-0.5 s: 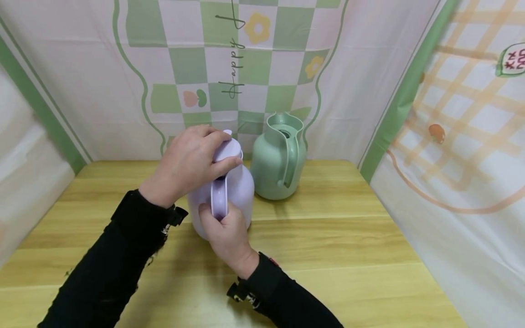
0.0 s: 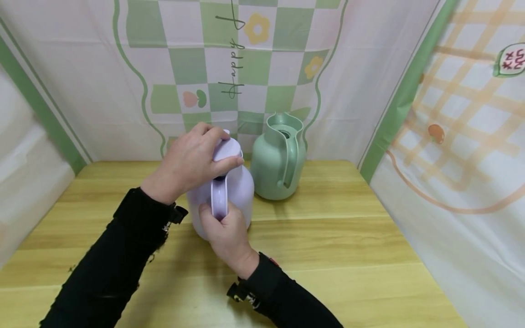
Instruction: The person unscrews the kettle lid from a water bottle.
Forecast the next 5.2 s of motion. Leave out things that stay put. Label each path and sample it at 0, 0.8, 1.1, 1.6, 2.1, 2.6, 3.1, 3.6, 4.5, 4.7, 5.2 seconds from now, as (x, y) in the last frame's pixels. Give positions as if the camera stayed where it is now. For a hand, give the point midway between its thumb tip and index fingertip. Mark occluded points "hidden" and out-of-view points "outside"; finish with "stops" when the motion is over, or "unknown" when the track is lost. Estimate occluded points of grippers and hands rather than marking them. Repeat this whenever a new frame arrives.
left hand: (245, 151) (239, 151) (238, 150) (237, 148) (235, 150) (233, 153) (235, 152) (233, 152) (235, 151) (235, 150) (233, 142)

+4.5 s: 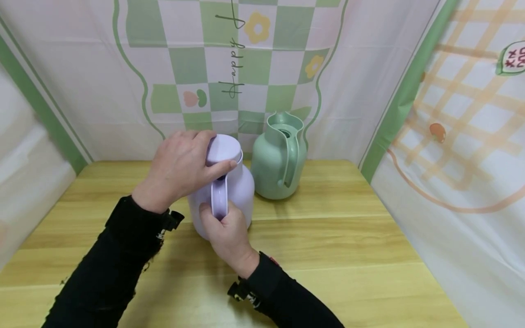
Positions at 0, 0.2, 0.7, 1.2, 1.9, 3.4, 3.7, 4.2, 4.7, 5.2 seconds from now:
purple kettle: (221, 193) (221, 193) (221, 193) (220, 193) (219, 191) (205, 180) (201, 177) (196, 171) (193, 168) (190, 164)
purple and grey kettle lid: (221, 149) (221, 148) (218, 143) (205, 133) (172, 138) (156, 173) (152, 174) (146, 177) stops
left hand: (235, 151) (235, 150) (233, 142) (215, 125) (173, 123) (160, 168) (166, 176) (164, 186) (160, 189) (160, 191)
right hand: (219, 213) (220, 213) (220, 214) (220, 214) (218, 215) (205, 199) (202, 195) (198, 186) (192, 181) (188, 175)

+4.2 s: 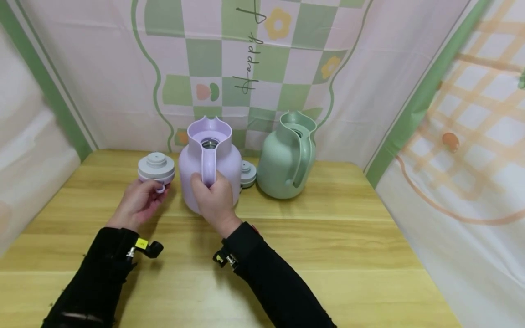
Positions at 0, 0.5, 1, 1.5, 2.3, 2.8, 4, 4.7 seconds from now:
purple kettle: (210, 167) (206, 163) (203, 159) (201, 156) stops
right hand: (211, 182) (205, 176) (201, 170) (199, 166) stops

